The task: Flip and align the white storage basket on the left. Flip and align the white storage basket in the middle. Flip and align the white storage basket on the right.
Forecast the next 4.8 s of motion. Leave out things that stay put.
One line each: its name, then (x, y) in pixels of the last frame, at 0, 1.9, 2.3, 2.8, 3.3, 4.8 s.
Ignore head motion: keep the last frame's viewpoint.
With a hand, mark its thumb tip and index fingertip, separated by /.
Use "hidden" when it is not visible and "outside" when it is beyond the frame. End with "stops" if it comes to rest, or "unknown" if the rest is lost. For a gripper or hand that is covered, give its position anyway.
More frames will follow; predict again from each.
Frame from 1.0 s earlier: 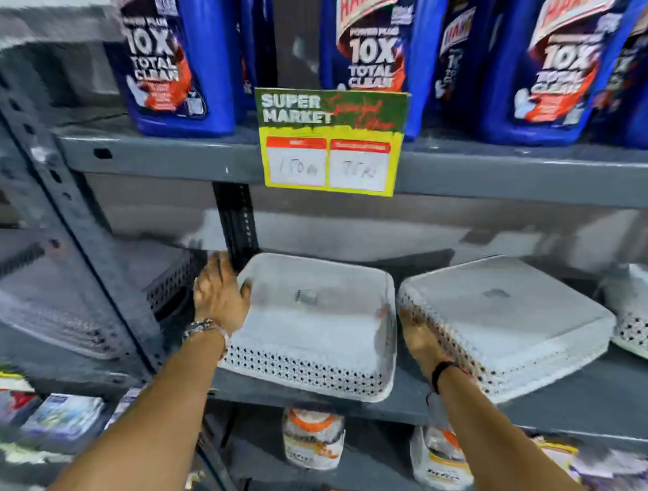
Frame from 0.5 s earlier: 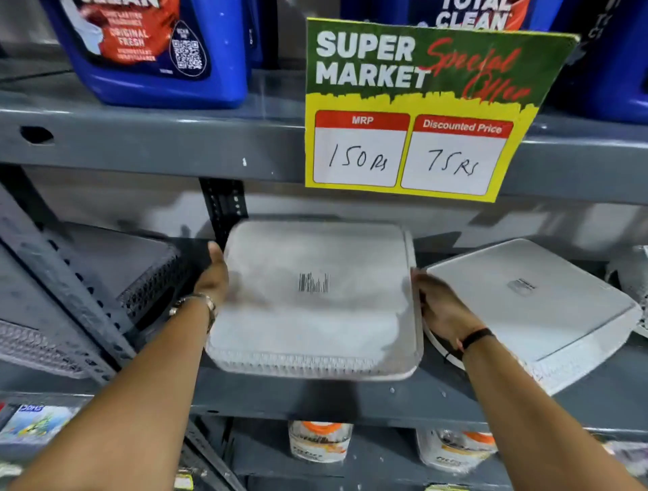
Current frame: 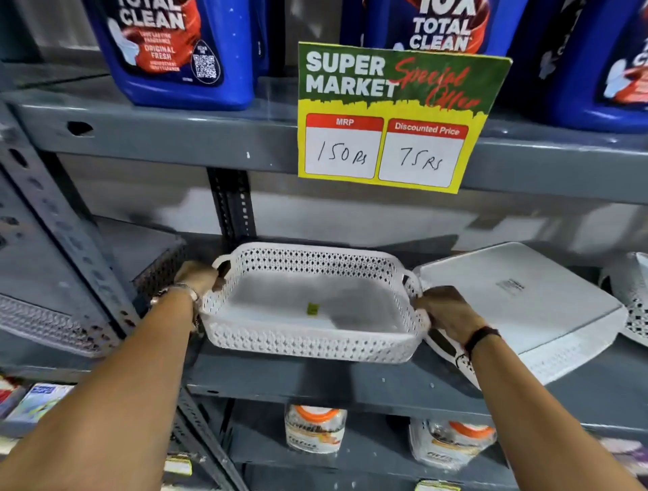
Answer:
white perforated storage basket: (314, 304) (331, 310) stops
white perforated storage basket: (521, 309) hidden (545, 312) (533, 333) (542, 334) (542, 334)
white perforated storage basket: (630, 294) (630, 294) (630, 294) (630, 294) (630, 294) outside

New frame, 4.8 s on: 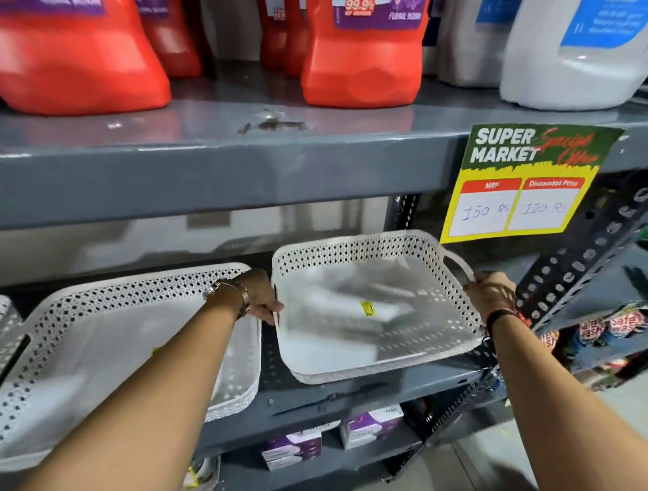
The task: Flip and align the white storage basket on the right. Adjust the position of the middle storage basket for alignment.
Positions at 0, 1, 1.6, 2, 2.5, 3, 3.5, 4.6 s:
white perforated storage basket: (132, 359) (140, 356) (136, 356) (146, 330) (142, 335) (131, 366) (132, 371) (130, 371)
white perforated storage basket: (373, 306) (390, 307) stops
left hand: (276, 309)/(272, 314) (28, 332)/outside (6, 345)/(17, 330) (21, 328)/(31, 295) (14, 333)/(27, 303) outside/(5, 328) stops
right hand: (465, 277)/(469, 284) (249, 296)/(269, 277) (263, 309)/(265, 278) (265, 291)/(264, 272) (262, 291)/(264, 271) (258, 308)/(263, 285) stops

